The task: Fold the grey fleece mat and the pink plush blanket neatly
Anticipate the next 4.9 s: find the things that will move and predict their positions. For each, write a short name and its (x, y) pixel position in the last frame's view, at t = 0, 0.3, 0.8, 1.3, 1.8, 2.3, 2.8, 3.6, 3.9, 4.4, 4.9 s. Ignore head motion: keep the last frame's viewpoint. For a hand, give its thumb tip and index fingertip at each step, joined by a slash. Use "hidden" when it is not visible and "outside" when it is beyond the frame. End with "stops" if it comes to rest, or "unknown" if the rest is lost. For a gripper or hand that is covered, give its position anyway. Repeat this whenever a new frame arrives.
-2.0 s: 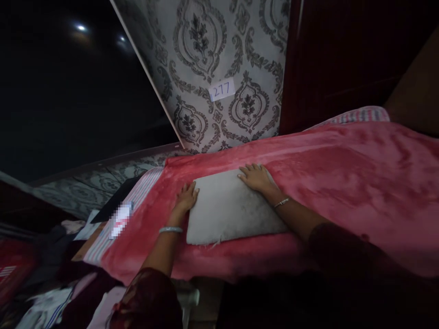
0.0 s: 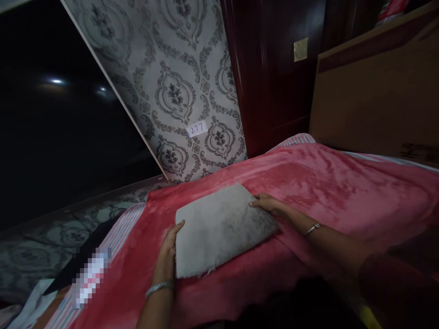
grey fleece mat: (221, 227) (210, 219) (224, 225) (226, 222) (225, 222) (222, 218) (210, 191) (220, 219) stops
left hand: (188, 222)/(189, 221) (175, 220)/(175, 217) (218, 261)/(214, 259) (181, 258)/(181, 256) (194, 229)/(196, 228) (196, 218)/(198, 219) unknown
right hand: (249, 205)/(247, 206) (235, 179)/(229, 177) (230, 206)/(225, 197) (259, 222)/(254, 209) (256, 226)/(250, 222) (248, 221)/(243, 206) (240, 173)/(235, 162) (252, 225)/(247, 210) (240, 215)/(234, 204) (228, 232)/(216, 224) (207, 207)/(203, 199)

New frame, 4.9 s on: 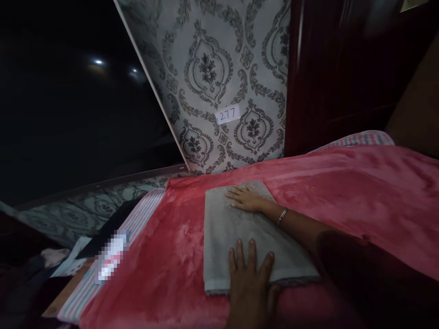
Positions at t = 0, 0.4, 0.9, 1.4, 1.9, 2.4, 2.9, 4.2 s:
left hand: (278, 288)/(273, 253) (271, 287)/(271, 267) (245, 195)/(249, 188) (249, 189)/(253, 187) (241, 196)/(244, 190) (227, 199)/(230, 192) (246, 198)/(247, 188) (219, 215)/(222, 205)
right hand: (231, 207)/(225, 196) (235, 241)/(222, 226) (240, 209)/(233, 198) (242, 221)/(233, 207) (246, 264)/(228, 244) (226, 262)/(211, 242) (254, 253)/(241, 232) (223, 296)/(208, 268)

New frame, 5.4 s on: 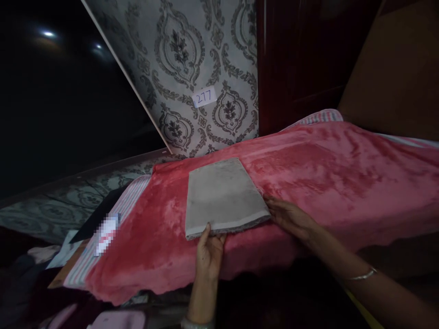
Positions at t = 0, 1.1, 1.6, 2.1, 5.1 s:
grey fleece mat: (222, 193) (205, 238) (206, 235) (205, 210) (231, 207)
left hand: (209, 223)/(205, 213) (173, 267)/(174, 258) (178, 263)/(174, 260) (161, 228)/(159, 222) (189, 214)/(193, 209)
right hand: (265, 204)/(262, 200) (229, 184)/(228, 182) (217, 192)/(220, 190) (237, 170)/(236, 171) (255, 181)/(256, 184)

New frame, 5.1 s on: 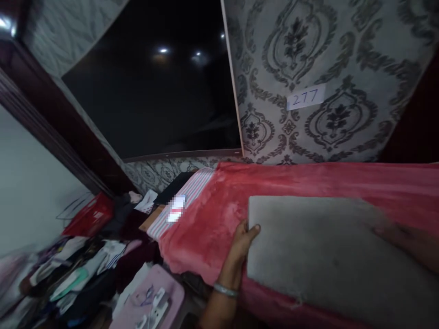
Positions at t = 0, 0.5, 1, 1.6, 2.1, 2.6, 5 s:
grey fleece mat: (322, 245) (323, 244) (314, 233) (318, 240) (318, 240) (320, 239) (349, 229)
left hand: (263, 226)/(263, 221) (264, 229)/(264, 224) (266, 226)/(263, 220) (308, 220)/(296, 200) (253, 204)/(252, 198) (261, 205)/(259, 206) (285, 217)/(275, 204)

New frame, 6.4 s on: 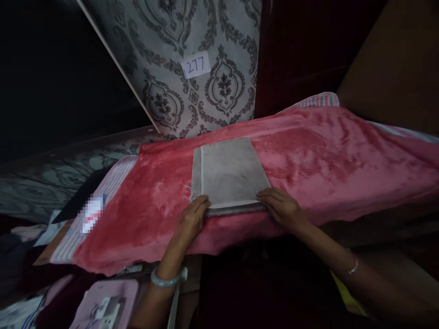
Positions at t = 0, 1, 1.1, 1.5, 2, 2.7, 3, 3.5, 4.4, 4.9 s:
grey fleece mat: (229, 175) (225, 177) (225, 177) (225, 177) (225, 177) (225, 177) (225, 177) (225, 177) (225, 177) (218, 168)
left hand: (202, 209)/(211, 206) (226, 195)/(221, 179) (227, 196)/(221, 181) (227, 198)/(220, 181) (222, 199)/(218, 185) (216, 201)/(212, 188) (215, 199)/(212, 186) (219, 204)/(211, 188) (244, 214)/(238, 188) (229, 162)/(232, 161)
right hand: (263, 202)/(254, 202) (232, 204)/(221, 193) (235, 201)/(224, 196) (209, 164)/(205, 152) (204, 154)/(203, 152) (204, 152)/(204, 152) (203, 159)/(200, 152) (203, 166)/(201, 158) (259, 183)/(257, 169) (251, 182)/(247, 180)

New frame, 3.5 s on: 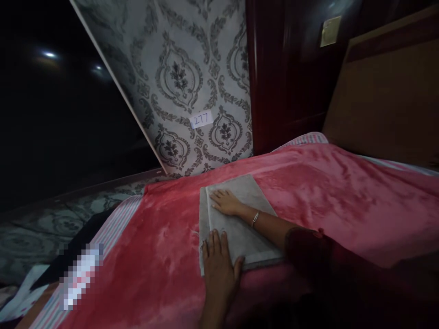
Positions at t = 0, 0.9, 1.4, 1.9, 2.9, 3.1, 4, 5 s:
grey fleece mat: (235, 221) (235, 221) (232, 211) (217, 210) (230, 222) (233, 231) stops
left hand: (235, 253)/(224, 233) (266, 267)/(255, 233) (244, 207)/(246, 206) (188, 194)/(186, 187) (202, 245)/(200, 239) (203, 255)/(203, 249) (215, 201)/(209, 189) (218, 201)/(209, 194)
right hand: (212, 207)/(210, 197) (276, 227)/(270, 210) (268, 226)/(262, 224) (244, 210)/(232, 211) (254, 215)/(247, 204) (258, 220)/(253, 213) (238, 197)/(235, 181) (239, 209)/(236, 196)

